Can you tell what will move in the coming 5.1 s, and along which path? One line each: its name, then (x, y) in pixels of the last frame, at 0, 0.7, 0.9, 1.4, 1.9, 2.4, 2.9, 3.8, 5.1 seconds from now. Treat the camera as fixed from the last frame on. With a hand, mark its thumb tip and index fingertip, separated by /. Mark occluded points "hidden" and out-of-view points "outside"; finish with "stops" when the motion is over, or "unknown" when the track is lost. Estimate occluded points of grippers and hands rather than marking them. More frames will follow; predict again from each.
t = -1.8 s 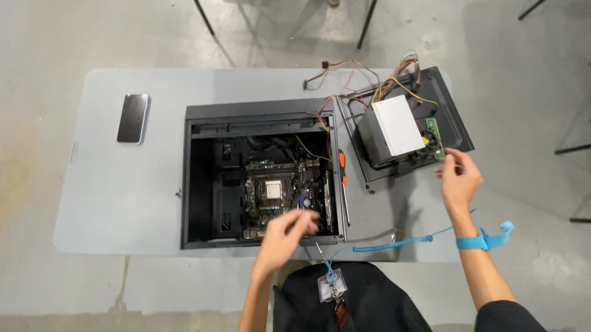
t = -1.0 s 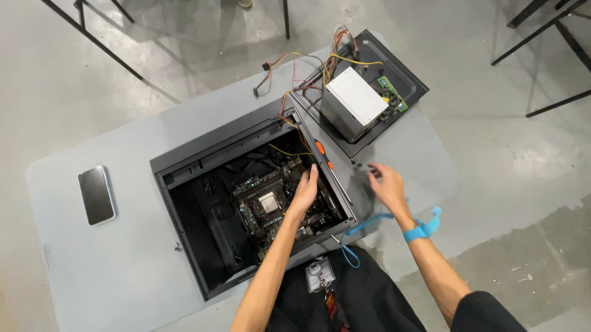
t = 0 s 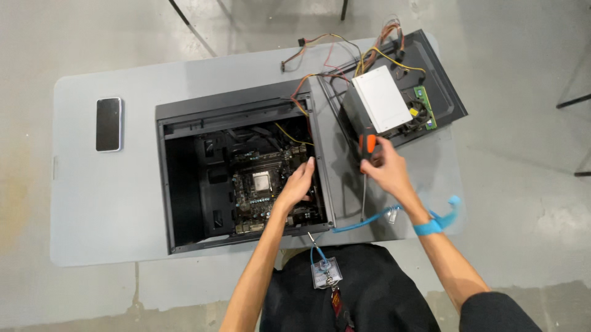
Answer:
orange and black screwdriver: (367, 166) (396, 175) (394, 173) (398, 178) (397, 175) (393, 172) (396, 180) (386, 192) (394, 191)
left hand: (316, 161)/(312, 170) (337, 164)/(324, 163) (343, 164)/(328, 163) (343, 166)/(329, 165) (336, 169)/(321, 168) (329, 169)/(313, 162) (338, 174)/(320, 164) (327, 177)/(311, 166) (330, 171)/(316, 163)
right hand: (364, 168)/(378, 145) (400, 177)/(427, 164) (398, 178)/(424, 164) (401, 181)/(422, 168) (399, 174)/(421, 162) (406, 171)/(416, 169) (405, 194)/(413, 175) (400, 190)/(410, 205) (402, 205)/(402, 191)

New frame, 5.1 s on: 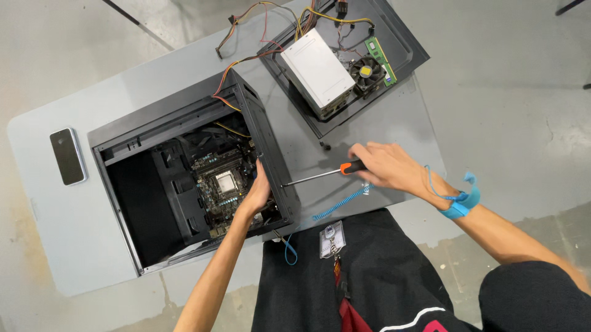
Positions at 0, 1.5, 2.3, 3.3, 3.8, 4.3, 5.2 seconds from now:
orange and black screwdriver: (342, 170) (342, 173) (340, 169) (340, 169) (340, 164) (352, 164) (335, 162)
small metal screw: (283, 186) (283, 185) (284, 185) (283, 186) (283, 186) (297, 170) hidden
right hand: (359, 179)/(357, 164) (338, 186)/(337, 174) (335, 177)/(340, 177) (321, 181)/(325, 180) (312, 181)/(318, 179) (327, 173)/(327, 171) (314, 164)/(317, 161)

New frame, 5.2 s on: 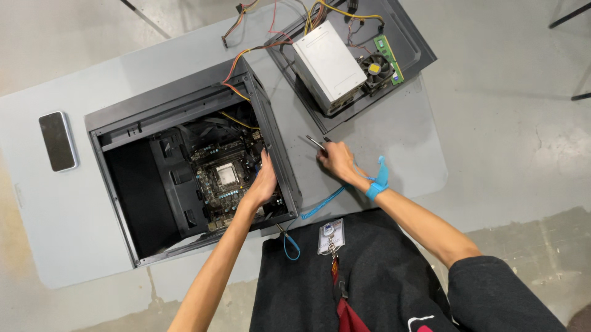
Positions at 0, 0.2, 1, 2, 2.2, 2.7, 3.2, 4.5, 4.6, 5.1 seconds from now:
orange and black screwdriver: (338, 159) (337, 159) (337, 148) (335, 145) (335, 145) (333, 145) (341, 137) (341, 130) (341, 136) (338, 135)
left hand: (278, 160)/(274, 145) (279, 160)/(274, 145) (277, 158)/(271, 148) (280, 160)/(273, 145) (281, 161)/(273, 145) (279, 157)/(272, 145) (282, 161)/(274, 145) (290, 155)/(293, 158) stops
right hand: (318, 160)/(320, 156) (308, 158)/(314, 155) (301, 158)/(304, 161) (300, 159)/(305, 161) (299, 159)/(305, 161) (299, 158)/(306, 160) (297, 158)/(298, 154) (307, 148)/(306, 143) (315, 145)/(315, 140) (349, 131)/(362, 123)

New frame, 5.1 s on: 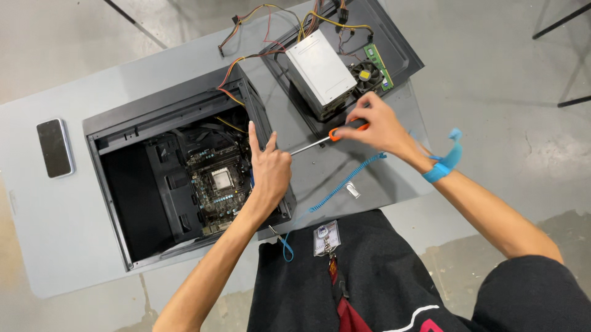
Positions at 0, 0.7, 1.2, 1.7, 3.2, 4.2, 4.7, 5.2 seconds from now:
left hand: (284, 159)/(285, 163) (313, 161)/(307, 143) (315, 156)/(319, 155) (248, 148)/(262, 160) (255, 147)/(259, 144) (259, 143)/(261, 136) stops
right hand: (340, 133)/(353, 125) (358, 117)/(357, 118) (359, 121)/(354, 130) (358, 124)/(352, 129) (350, 144)/(347, 132) (351, 126)/(350, 120) (370, 111)/(354, 122) (356, 133)/(351, 116)

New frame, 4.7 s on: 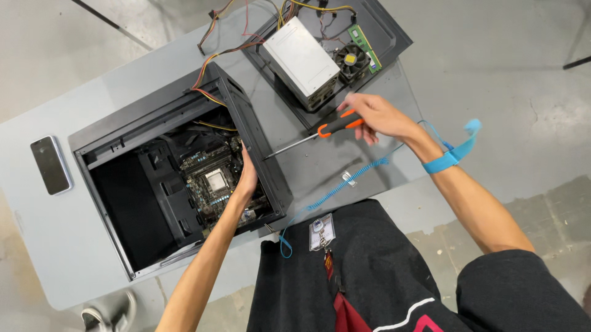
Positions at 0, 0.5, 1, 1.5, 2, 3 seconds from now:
right hand: (353, 101)/(339, 113) (342, 125)/(335, 107) (340, 119)/(336, 98) (334, 121)/(334, 110) (345, 104)/(351, 91) (344, 110)/(344, 104)

